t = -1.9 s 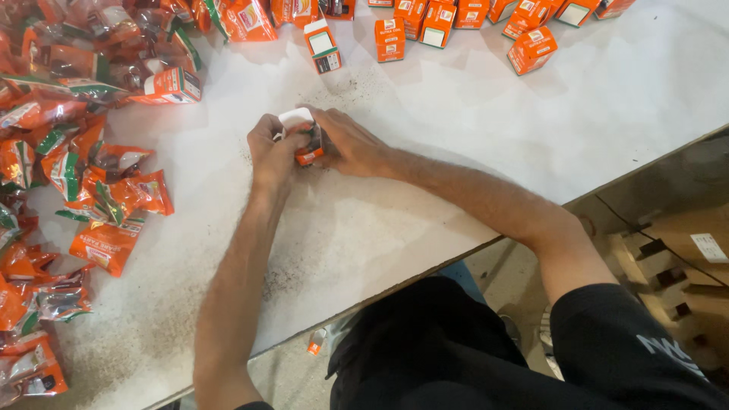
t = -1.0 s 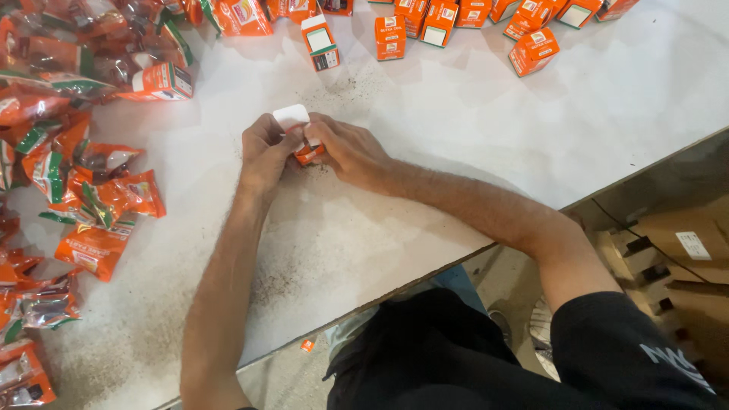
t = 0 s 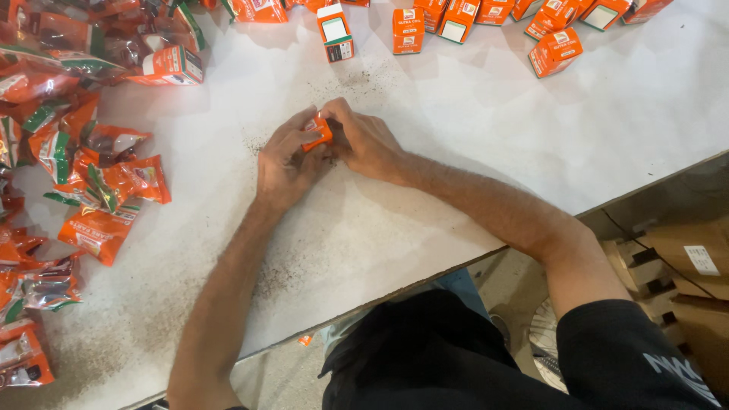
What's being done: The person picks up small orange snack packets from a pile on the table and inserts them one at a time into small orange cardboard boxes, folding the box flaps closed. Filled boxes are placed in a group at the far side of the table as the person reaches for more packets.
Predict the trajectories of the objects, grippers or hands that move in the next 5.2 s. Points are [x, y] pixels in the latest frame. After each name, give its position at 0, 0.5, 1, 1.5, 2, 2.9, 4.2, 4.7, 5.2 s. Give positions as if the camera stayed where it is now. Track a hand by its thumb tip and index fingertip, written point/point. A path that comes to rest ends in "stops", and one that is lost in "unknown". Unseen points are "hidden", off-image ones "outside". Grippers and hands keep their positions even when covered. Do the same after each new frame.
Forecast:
small orange cardboard box: [317, 132] [323, 135] [330, 133] [340, 129] [398, 9] stops
small orange cardboard box: [335, 33] [335, 33] [335, 33] [335, 33] [319, 13] [335, 91] [303, 126] [306, 129] [312, 132]
orange snack packet: outside outside outside outside outside [290, 103] [305, 130] hidden hidden
left hand: [320, 151]/[318, 136] [319, 155]/[322, 145] [307, 153]/[306, 141] [308, 151]/[312, 139] [315, 42]/[298, 5] [291, 113]/[285, 100] [297, 128]/[293, 127] [298, 125]/[296, 130] [309, 146]/[304, 128]
right hand: [325, 151]/[328, 116] [329, 148]/[321, 112] [326, 152]/[319, 122] [332, 148]/[320, 142] [340, 98]/[341, 79] [338, 131]/[333, 90] [323, 155]/[314, 115] [322, 154]/[312, 130] [321, 148]/[316, 113]

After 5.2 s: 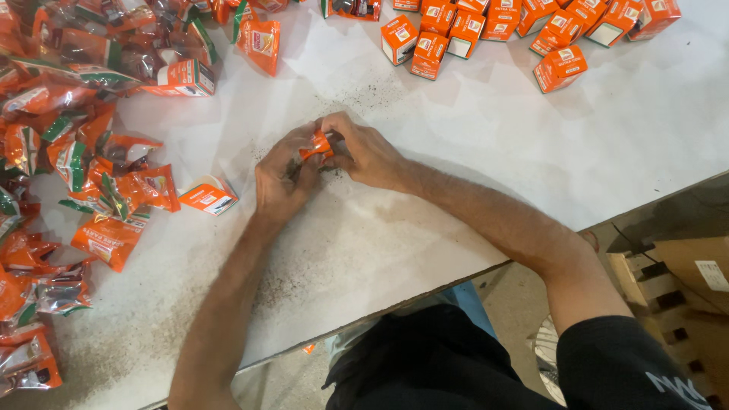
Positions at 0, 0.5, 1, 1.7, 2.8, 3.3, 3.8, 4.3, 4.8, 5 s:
small orange cardboard box: [318, 147] [313, 145] [315, 145] [317, 149] [394, 66] stops
small orange cardboard box: [210, 196] [210, 196] [210, 196] [210, 196] [333, 120] [321, 134] [311, 134] [309, 142] [312, 144] [315, 145]
orange snack packet: [260, 43] [260, 43] [260, 43] [260, 43] [260, 43] [269, 115] [309, 133] [314, 142] [315, 147] hidden
left hand: [315, 158]/[311, 141] [313, 173]/[316, 150] [307, 177]/[306, 157] [301, 169]/[306, 156] [261, 68]/[274, 19] [267, 134]/[246, 112] [319, 156]/[319, 140] [312, 139]/[311, 135] [306, 134]/[298, 140] [306, 137]/[307, 123]
right hand: [327, 160]/[322, 127] [329, 162]/[320, 148] [329, 162]/[320, 142] [328, 162]/[314, 142] [337, 147]/[339, 103] [331, 161]/[326, 118] [328, 169]/[316, 125] [334, 166]/[321, 128] [329, 164]/[317, 141] [330, 166]/[326, 140]

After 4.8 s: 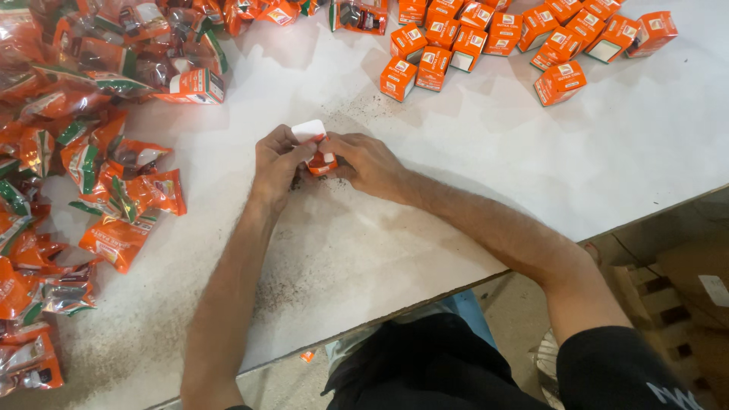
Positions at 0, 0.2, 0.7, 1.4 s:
left hand: [311, 143]/[303, 149] [310, 146]/[312, 132] [325, 171]/[321, 151] [317, 181]/[323, 165]
right hand: [332, 172]/[322, 149] [334, 174]/[330, 149] [330, 174]/[338, 136] [324, 179]/[313, 136]

